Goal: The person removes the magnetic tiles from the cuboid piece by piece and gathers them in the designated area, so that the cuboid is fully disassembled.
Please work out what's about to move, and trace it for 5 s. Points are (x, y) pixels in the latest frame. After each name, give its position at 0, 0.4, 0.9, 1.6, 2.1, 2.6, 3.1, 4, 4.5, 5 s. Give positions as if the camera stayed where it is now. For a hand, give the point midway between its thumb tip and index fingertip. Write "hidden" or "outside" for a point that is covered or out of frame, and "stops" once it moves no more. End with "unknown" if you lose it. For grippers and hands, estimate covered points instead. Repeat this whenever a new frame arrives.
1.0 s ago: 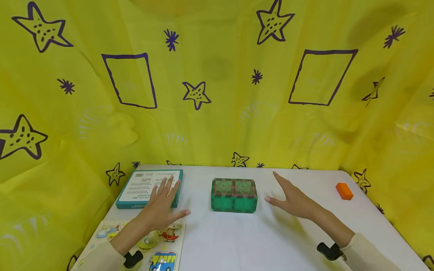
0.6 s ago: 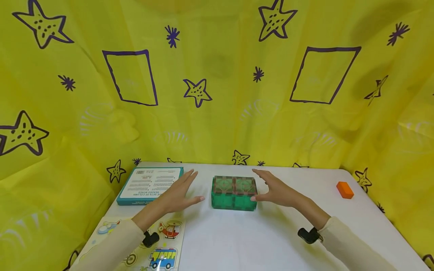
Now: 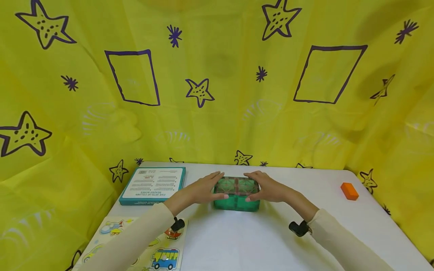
pink square magnetic tile: (246, 186) (246, 186) (247, 185) (247, 186) (247, 185) (269, 169) (296, 177) (311, 186) stops
right hand: (248, 186) (251, 187) (250, 189) (250, 188) (251, 187) (272, 172) (302, 179) (320, 190) (319, 190) (304, 182)

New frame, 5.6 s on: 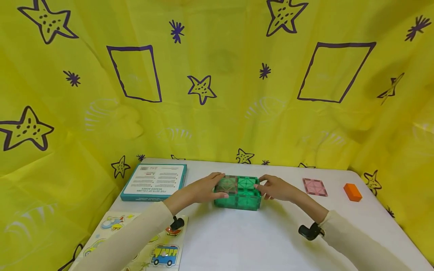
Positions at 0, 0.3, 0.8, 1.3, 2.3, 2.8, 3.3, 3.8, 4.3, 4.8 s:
green square magnetic tile: (260, 193) (260, 193) (264, 194) (265, 195) (266, 196) (277, 179) (289, 181) (288, 183) stops
right hand: (260, 186) (261, 186) (269, 195) (270, 196) (271, 198) (280, 182) (295, 186) (295, 189) (296, 189) (285, 186)

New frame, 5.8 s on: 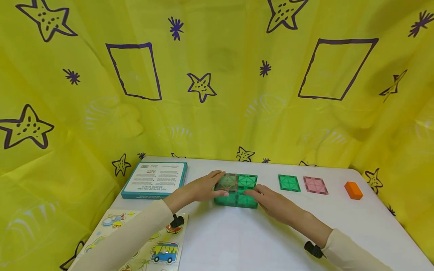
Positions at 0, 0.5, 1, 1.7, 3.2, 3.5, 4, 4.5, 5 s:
green square magnetic tile: (248, 201) (248, 201) (248, 200) (263, 167) (266, 179) stops
right hand: (253, 199) (252, 200) (252, 201) (269, 165) (270, 175) (269, 176) (266, 169) (247, 175) (248, 179)

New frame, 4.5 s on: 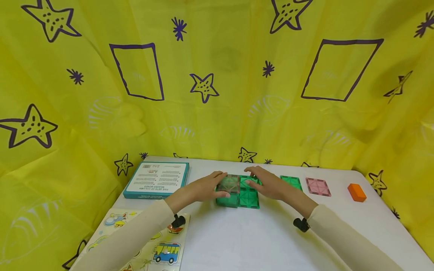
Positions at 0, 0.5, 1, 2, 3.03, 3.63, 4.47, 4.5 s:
green square magnetic tile: (249, 182) (248, 183) (248, 183) (257, 173) (316, 201) (328, 211) stops
right hand: (249, 176) (250, 180) (251, 180) (262, 170) (329, 195) (344, 209) (322, 202) (322, 202)

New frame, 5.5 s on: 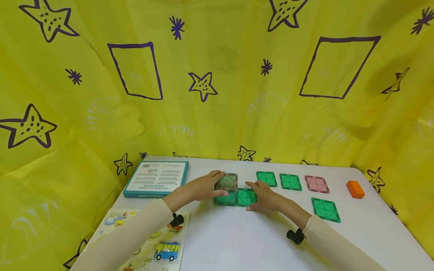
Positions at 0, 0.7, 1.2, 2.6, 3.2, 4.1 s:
green square magnetic tile: (247, 197) (256, 198) (280, 196) (294, 202) stops
right hand: (248, 197) (258, 195) (282, 194) (298, 208) (268, 188) (233, 179)

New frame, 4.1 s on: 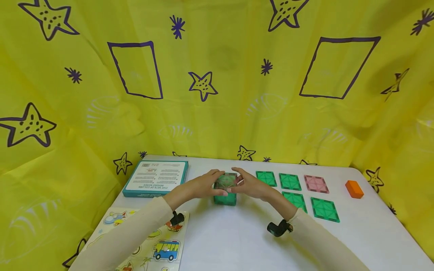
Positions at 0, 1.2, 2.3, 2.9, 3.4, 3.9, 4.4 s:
pink square magnetic tile: (227, 181) (233, 177) (268, 199) stops
right hand: (233, 179) (239, 177) (273, 199) (274, 204) (274, 208) (269, 207) (233, 195)

